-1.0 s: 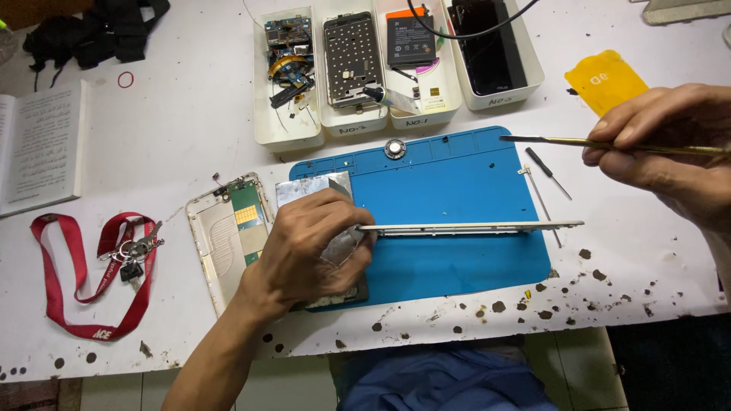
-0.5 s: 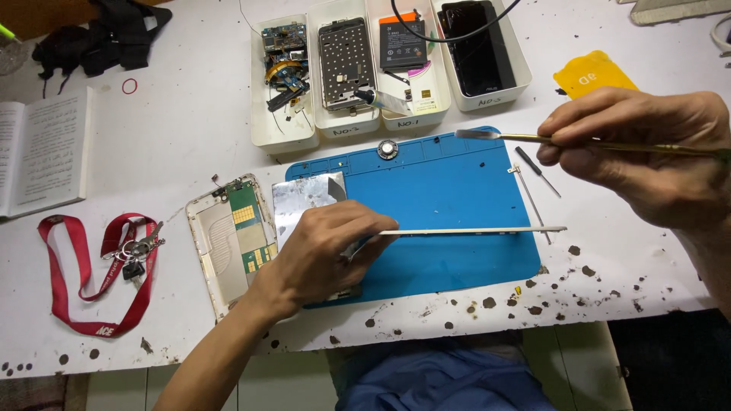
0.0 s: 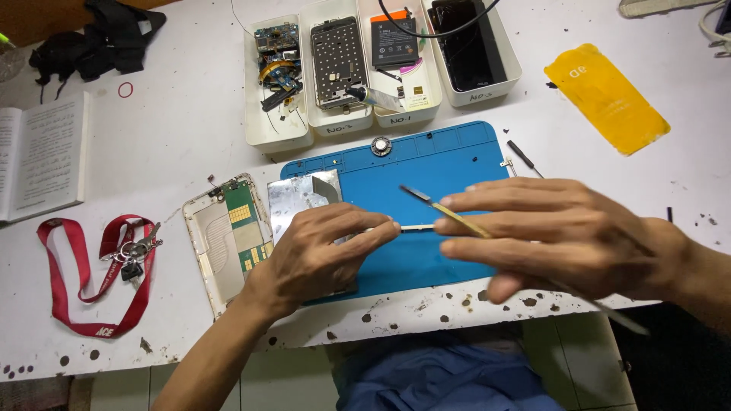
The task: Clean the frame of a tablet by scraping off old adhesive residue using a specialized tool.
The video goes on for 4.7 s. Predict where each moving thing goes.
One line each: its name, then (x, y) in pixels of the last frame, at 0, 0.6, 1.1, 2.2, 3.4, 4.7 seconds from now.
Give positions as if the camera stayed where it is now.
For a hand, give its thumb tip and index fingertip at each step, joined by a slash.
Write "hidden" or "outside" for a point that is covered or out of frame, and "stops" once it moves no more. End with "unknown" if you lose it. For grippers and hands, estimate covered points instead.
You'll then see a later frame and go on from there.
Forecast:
white tablet frame with clear glass: (425, 227) (418, 232) (425, 226) (434, 217) (400, 220) (404, 222)
thin brass metal scraper tool: (520, 258) (508, 255) (580, 245) (614, 182) (522, 93) (455, 101)
left hand: (382, 234)/(396, 230) (374, 236)/(401, 230) (375, 231)/(383, 227) (363, 224)/(360, 201) (333, 200)/(340, 195) (377, 274)/(383, 194)
right hand: (492, 306)/(449, 249) (481, 295)/(472, 255) (560, 285)/(538, 247) (537, 207)/(558, 185) (519, 77)/(495, 119) (451, 106)/(438, 90)

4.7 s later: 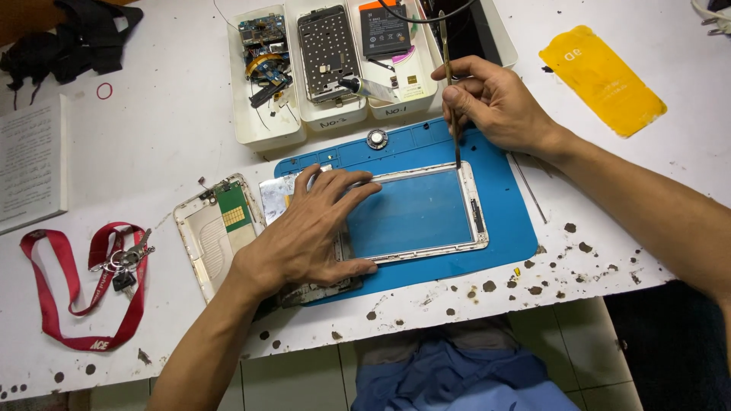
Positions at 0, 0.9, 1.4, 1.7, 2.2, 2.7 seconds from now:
right hand: (447, 95)/(432, 78) (443, 100)/(426, 79) (444, 101)/(422, 79) (447, 96)/(429, 70) (441, 115)/(425, 83) (446, 122)/(431, 78)

